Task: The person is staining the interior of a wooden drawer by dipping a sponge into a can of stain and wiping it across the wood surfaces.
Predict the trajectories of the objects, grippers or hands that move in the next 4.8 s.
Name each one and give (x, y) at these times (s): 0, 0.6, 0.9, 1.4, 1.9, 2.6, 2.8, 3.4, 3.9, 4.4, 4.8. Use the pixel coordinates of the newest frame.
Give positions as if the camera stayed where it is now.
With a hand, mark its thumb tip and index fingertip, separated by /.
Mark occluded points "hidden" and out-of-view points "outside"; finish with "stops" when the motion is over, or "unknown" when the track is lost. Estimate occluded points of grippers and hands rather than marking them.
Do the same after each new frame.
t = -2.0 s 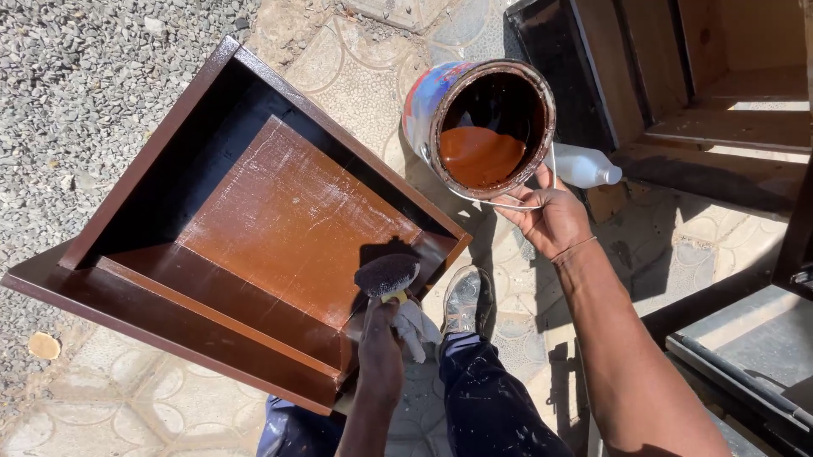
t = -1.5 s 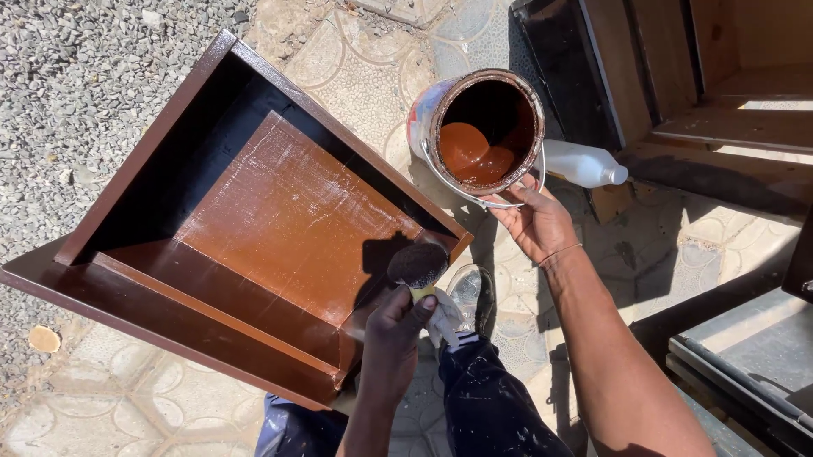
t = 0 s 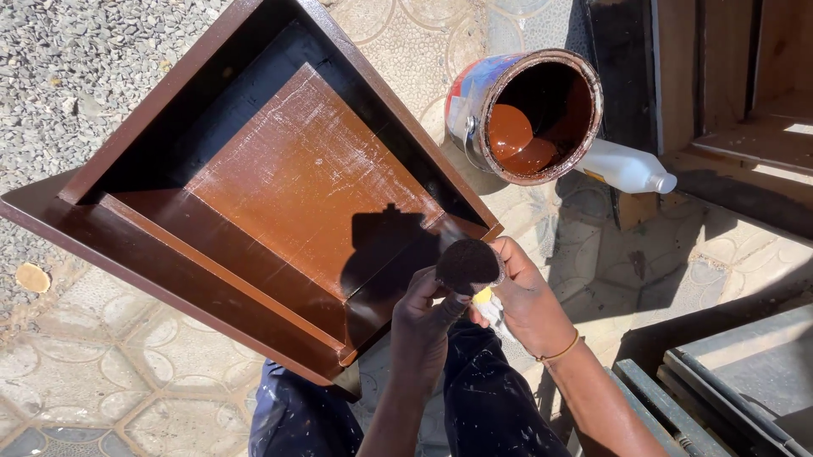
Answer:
sponge with white cloth: (469, 270) (505, 243) (551, 133) (518, 108) (518, 104) (548, 126) (539, 126) (544, 124) (428, 237) (441, 191) (421, 213)
left hand: (471, 295)/(468, 275) (478, 304)/(487, 293) (465, 296)/(470, 279) (450, 290)/(459, 277) (440, 291)/(450, 277) (435, 293)/(450, 278) (433, 293)/(452, 278) (415, 304)/(421, 293) (368, 302)/(377, 288) (346, 311)/(359, 300) (336, 307)/(349, 295)
right hand: (477, 273)/(479, 263) (499, 271)/(501, 277) (555, 156)/(569, 131) (517, 109)/(534, 96) (533, 108)/(531, 87) (573, 112)/(569, 111) (569, 115)/(564, 113) (559, 102)/(554, 107) (442, 238)/(437, 231) (441, 189)/(452, 198) (433, 209)/(439, 213)

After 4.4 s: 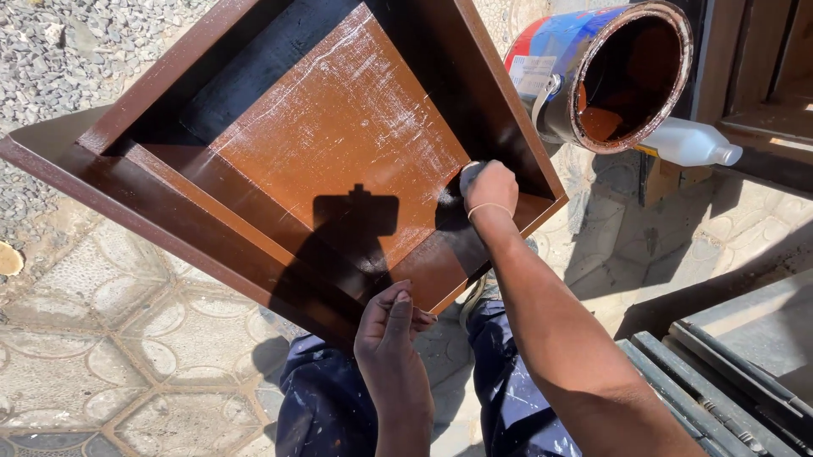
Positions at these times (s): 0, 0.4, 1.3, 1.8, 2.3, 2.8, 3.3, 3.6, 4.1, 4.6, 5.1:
sponge with white cloth: (471, 176) (446, 199) (485, 177) (458, 174) (457, 174) (395, 226) (612, 157) (619, 103) (576, 87) (599, 104) (604, 119)
left hand: (403, 300)/(414, 287) (392, 294)/(403, 282) (371, 293)/(380, 278) (315, 298)/(321, 284) (313, 301)/(317, 287) (298, 311)/(302, 292) (503, 263)/(505, 245) (568, 303)/(543, 262) (541, 293)/(516, 257) (540, 294)/(533, 267) (550, 301)/(545, 270)
right hand: (473, 174)/(481, 185) (461, 195)/(464, 200) (491, 173)/(495, 171) (466, 170)/(469, 157) (474, 161)/(474, 152) (405, 224)/(404, 218) (625, 168)/(641, 150) (620, 115)/(640, 93) (583, 92)/(585, 77) (632, 87)/(621, 82) (624, 90)/(611, 96)

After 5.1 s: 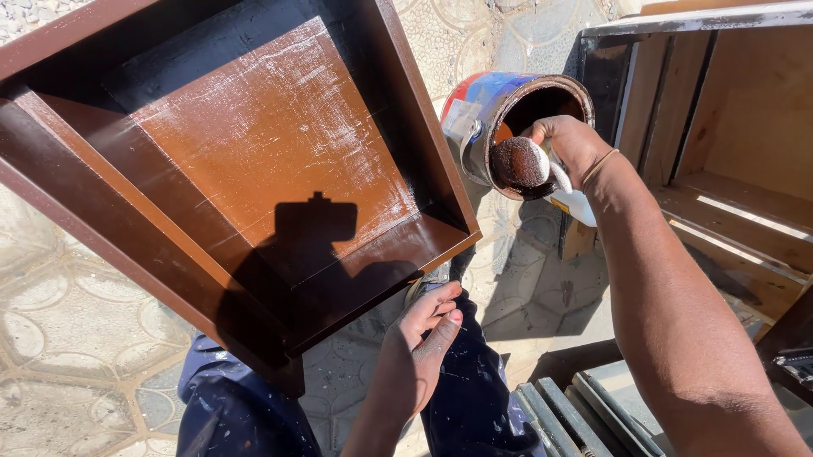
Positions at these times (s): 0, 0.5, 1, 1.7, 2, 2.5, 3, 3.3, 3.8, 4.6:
sponge with white cloth: (521, 164) (518, 167) (510, 174) (502, 129) (510, 157) (520, 171) (517, 165) (532, 157) (530, 170) (503, 133)
left hand: (456, 318)/(457, 290) (461, 320)/(462, 293) (460, 322)/(463, 294) (449, 314)/(455, 297) (446, 308)/(459, 322) (439, 307)/(454, 301) (436, 313)/(444, 291) (427, 304)/(435, 289) (431, 298)/(446, 293) (453, 312)/(447, 285)
right hand: (537, 141)/(527, 145) (540, 150)/(529, 148) (531, 156)/(513, 155) (509, 135)/(515, 115) (533, 139)/(527, 141) (529, 154)/(522, 158) (525, 144)/(514, 152) (544, 133)/(539, 140) (544, 148)/(536, 154) (511, 141)/(513, 118)

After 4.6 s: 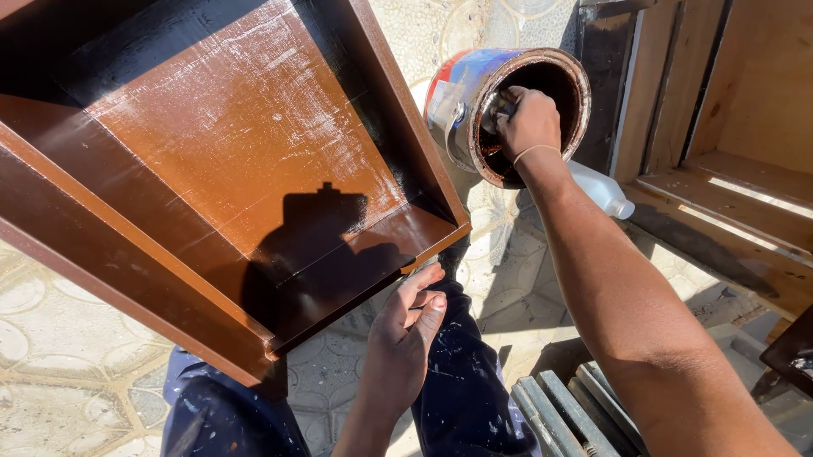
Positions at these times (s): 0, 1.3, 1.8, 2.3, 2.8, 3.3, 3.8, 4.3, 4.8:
sponge with white cloth: (499, 110) (520, 148) (462, 189) (331, 248) (292, 246) (183, 170) (262, 238) (302, 276) (233, 217)
brown wooden drawer: (216, 147) (216, 147) (216, 147) (216, 147) (226, 136) (205, 128) (209, 118) (259, 132) (308, 137)
left hand: (442, 302)/(438, 273) (429, 298)/(437, 272) (388, 280)/(410, 319) (279, 291)/(288, 277) (145, 283)/(150, 300) (147, 281)/(183, 317) (138, 282)/(185, 318) (127, 299)/(185, 326) (153, 306)/(222, 333)
right hand: (508, 119)/(510, 93) (525, 125)/(520, 133) (487, 172)/(450, 163) (344, 232)/(333, 231) (296, 239)/(293, 229) (201, 169)/(190, 158) (276, 226)/(281, 243) (304, 273)/(311, 278) (239, 201)/(235, 194)

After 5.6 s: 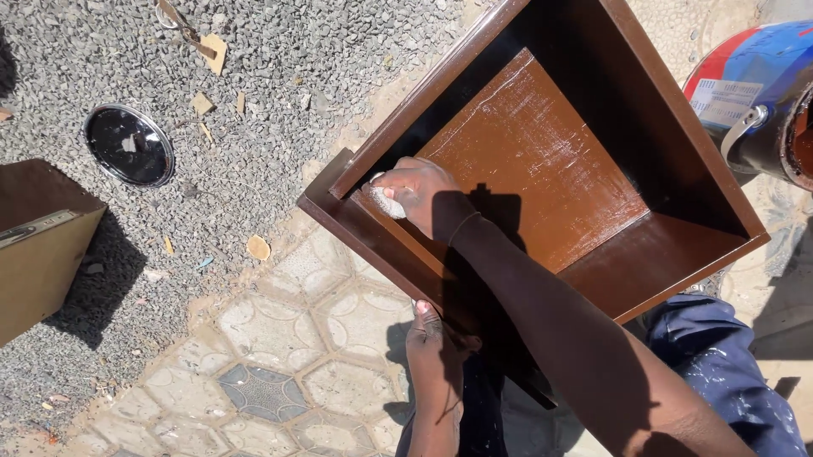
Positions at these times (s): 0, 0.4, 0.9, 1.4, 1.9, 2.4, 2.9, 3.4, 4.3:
sponge with white cloth: (385, 197) (430, 225) (379, 178) (340, 183) (334, 171) (329, 175) (440, 273) (449, 267) (330, 164)
brown wooden drawer: (523, 184) (502, 173) (513, 174) (474, 168) (460, 171) (455, 181) (441, 182) (451, 176) (448, 178)
left hand: (417, 301)/(452, 321) (403, 293)/(433, 304) (410, 290)/(445, 306) (396, 290)/(429, 299) (399, 281)/(417, 299) (398, 285)/(414, 300) (381, 281)/(409, 301) (393, 281)/(419, 297) (392, 294)/(411, 296)
right hand: (392, 191)/(379, 191) (431, 213)/(440, 213) (381, 163)/(380, 164) (343, 188)/(335, 177) (329, 168)/(331, 169) (334, 182)/(340, 177) (446, 272)/(444, 266) (445, 260)/(449, 256) (344, 169)/(332, 165)

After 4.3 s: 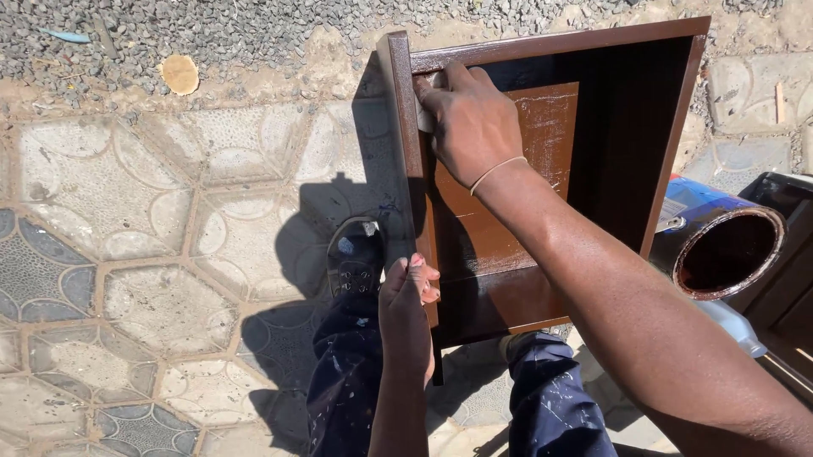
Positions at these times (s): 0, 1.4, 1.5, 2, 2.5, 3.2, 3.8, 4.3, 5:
sponge with white cloth: (427, 99) (486, 61) (471, 62) (710, 34) (418, 92) (634, 123) (576, 284) (667, 249) (655, 249)
brown wooden drawer: (527, 184) (535, 199) (531, 196) (527, 211) (528, 207) (522, 201) (505, 177) (501, 170) (501, 170)
left hand: (417, 264)/(437, 276) (420, 249)/(447, 277) (436, 235)/(452, 263) (437, 230)/(450, 246) (428, 223)/(445, 247) (453, 275)/(432, 270) (429, 256)/(412, 226) (631, 447)/(616, 401) (580, 364)/(556, 341)
right hand: (439, 114)/(428, 101) (489, 74)/(493, 55) (472, 86)/(480, 64) (731, 13)/outside (436, 82)/(432, 82) (647, 126)/(657, 117) (596, 286)/(594, 278) (674, 264)/(680, 249) (685, 244)/(670, 238)

